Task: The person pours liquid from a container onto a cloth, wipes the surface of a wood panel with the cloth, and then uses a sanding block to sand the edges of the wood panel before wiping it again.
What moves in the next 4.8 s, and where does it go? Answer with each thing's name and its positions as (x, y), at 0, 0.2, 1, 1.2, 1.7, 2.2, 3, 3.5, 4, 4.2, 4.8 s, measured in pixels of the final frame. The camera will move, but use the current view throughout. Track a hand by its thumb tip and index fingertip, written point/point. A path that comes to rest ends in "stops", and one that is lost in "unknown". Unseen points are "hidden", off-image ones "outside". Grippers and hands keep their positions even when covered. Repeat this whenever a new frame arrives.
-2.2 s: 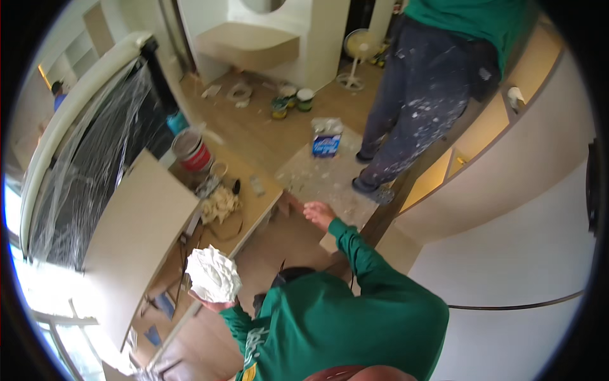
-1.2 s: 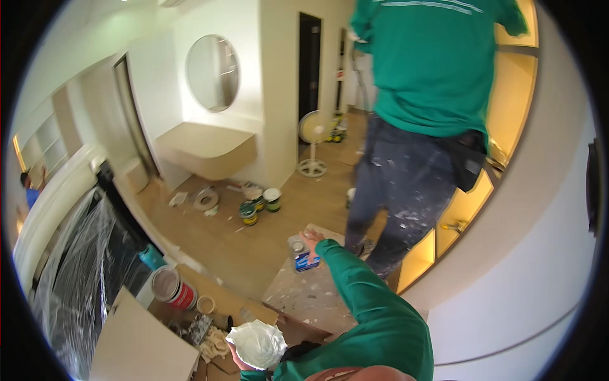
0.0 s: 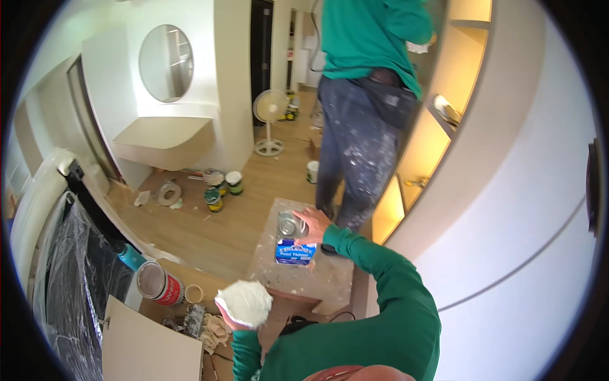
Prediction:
white cloth: (245, 303) (252, 282) (284, 274) (281, 274) (286, 275) (274, 276) (277, 281) (279, 279) (279, 286) (276, 278) (267, 283)
blue paint thinner can: (295, 241) (316, 259) (344, 285) (345, 283) (347, 279) (351, 280) (347, 281) (347, 283) (342, 276) (343, 282) (332, 273)
left hand: (217, 298)/(239, 283) (225, 277)/(249, 262) (255, 269)/(277, 251) (256, 268)/(275, 253) (262, 269)/(279, 255) (246, 272)/(264, 255) (249, 276)/(267, 259) (254, 275)/(272, 259) (254, 280)/(271, 264) (250, 274)/(268, 258) (238, 284)/(253, 265)
right hand: (299, 245)/(295, 211) (321, 257)/(309, 220) (330, 281)/(312, 256) (325, 280)/(310, 257) (318, 278)/(314, 258) (319, 281)/(314, 260) (316, 285)/(315, 265) (317, 289)/(315, 267) (314, 283)/(311, 259) (315, 288)/(313, 267) (326, 275)/(298, 257)

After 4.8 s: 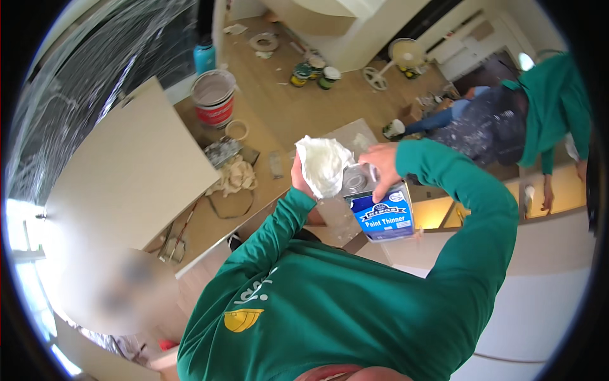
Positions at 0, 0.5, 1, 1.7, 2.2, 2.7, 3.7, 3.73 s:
white cloth: (323, 166) (243, 192) (237, 234) (209, 237) (154, 172) (109, 256) (198, 159) (189, 166)
blue paint thinner can: (380, 204) (326, 160) (317, 155) stops
left hand: (297, 147)/(324, 142) (216, 181)/(239, 170) (206, 239)/(218, 217) (192, 239)/(196, 223) (125, 341)/(122, 332) (73, 257)/(64, 250) unknown
right hand: (380, 200)/(366, 167) (332, 164)/(350, 135) (317, 156)/(333, 137) (218, 230)/(207, 217) (157, 195)/(158, 175) (109, 275)/(96, 258) (179, 157)/(190, 134) (166, 170)/(175, 146)

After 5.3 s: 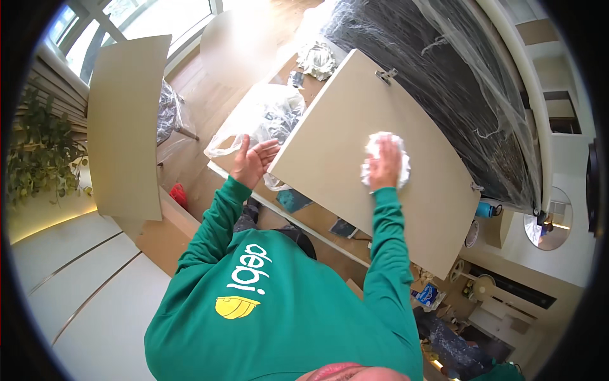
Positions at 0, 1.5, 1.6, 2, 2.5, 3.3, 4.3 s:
white cloth: (385, 162) (335, 124) (329, 136) (363, 83) (379, 114) (362, 160) (319, 174)
left hand: (243, 135)/(277, 143) (249, 141)/(286, 160) (250, 141)/(286, 160) (245, 141)/(282, 157) (246, 141)/(282, 156) stops
right hand: (370, 157)/(381, 137) (319, 118)/(331, 93) (313, 139)/(321, 111) (343, 80)/(358, 65) (365, 109)/(378, 94) (350, 160)/(364, 135) (301, 177)/(311, 151)

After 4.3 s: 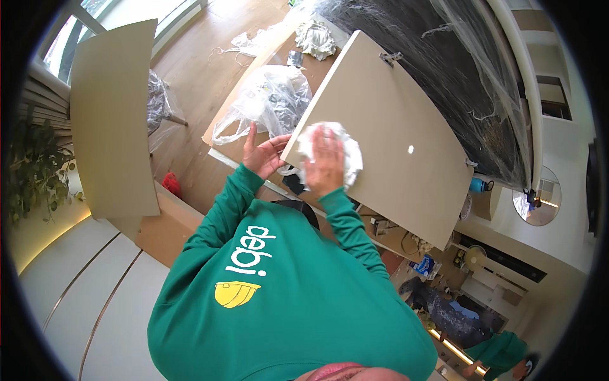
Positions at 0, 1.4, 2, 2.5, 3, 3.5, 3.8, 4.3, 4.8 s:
white cloth: (329, 156) (428, 211) (462, 174) (452, 209) (448, 187) (421, 143) (452, 174) (394, 126) (423, 139)
left hand: (248, 123)/(292, 137) (405, 134)/(405, 114) (416, 131)/(418, 110) (416, 133)/(418, 114) (417, 133)/(418, 113) (422, 131)/(427, 113) (351, 128)/(360, 109) (260, 115)/(283, 129) (255, 118)/(279, 129)
right hand: (311, 160)/(321, 133) (418, 200)/(434, 197) (459, 164)/(467, 160) (446, 199)/(457, 192) (443, 178)/(453, 168) (411, 137)/(426, 125) (449, 156)/(458, 158) (381, 120)/(396, 104) (411, 125)/(422, 119)

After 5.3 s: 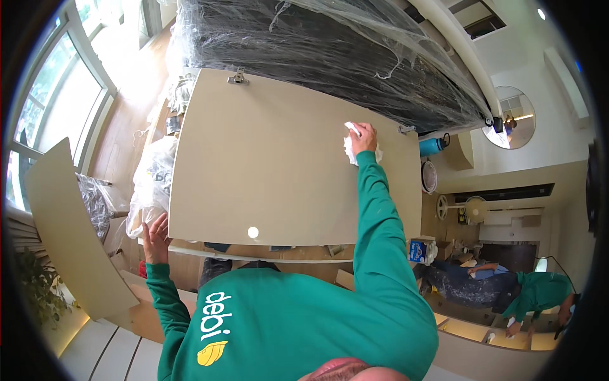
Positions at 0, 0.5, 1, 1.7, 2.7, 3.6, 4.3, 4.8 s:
white cloth: (362, 144) (359, 143) (357, 144) (355, 150) (369, 163) stops
plain dark metal scraper: (218, 247) (218, 247) (218, 247) (218, 247) (218, 247) (218, 247) (218, 231) (237, 268)
metal scraper with white grip edge: (281, 248) (281, 248) (281, 248) (281, 248) (281, 248) (284, 238) (296, 231) (308, 262)
left hand: (142, 222)/(165, 214) (147, 234)/(166, 225) (146, 234)/(164, 225) (146, 235)/(163, 228) (177, 240)/(182, 238) (205, 241)/(200, 235) (218, 233)/(194, 228) (217, 260)/(219, 253)
right hand: (348, 132)/(349, 124) (345, 133)/(345, 125) (344, 132)/(343, 125) (343, 136)/(343, 129) (361, 186)/(364, 182) (294, 234)/(300, 230) (306, 234)/(310, 225) (317, 260)/(313, 255)

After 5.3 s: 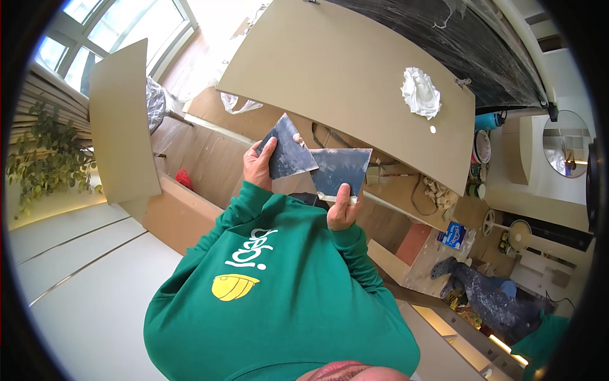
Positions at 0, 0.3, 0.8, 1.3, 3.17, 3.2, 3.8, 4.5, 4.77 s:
plain dark metal scraper: (286, 150) (257, 122) (239, 101) (242, 106) (247, 99) (247, 100) (251, 105) (266, 111) (273, 109)
metal scraper with white grip edge: (340, 173) (314, 162) (289, 154) (278, 170) (329, 161) (329, 161) (321, 158) (297, 173) (296, 179)
left hand: (272, 140)/(276, 140) (266, 119)/(268, 122) (264, 104)/(267, 108) (267, 105)/(272, 111) (270, 95)/(276, 100) (271, 96)/(277, 100) (275, 100)/(279, 104) (286, 105)/(289, 111) (291, 102)/(296, 107)
right hand: (342, 184)/(342, 169) (316, 172)/(314, 155) (291, 159)/(296, 142) (286, 169)/(289, 155) (329, 180)/(334, 159) (328, 181)/(334, 159) (321, 180)/(326, 155) (309, 178)/(309, 162) (306, 183)/(308, 170)

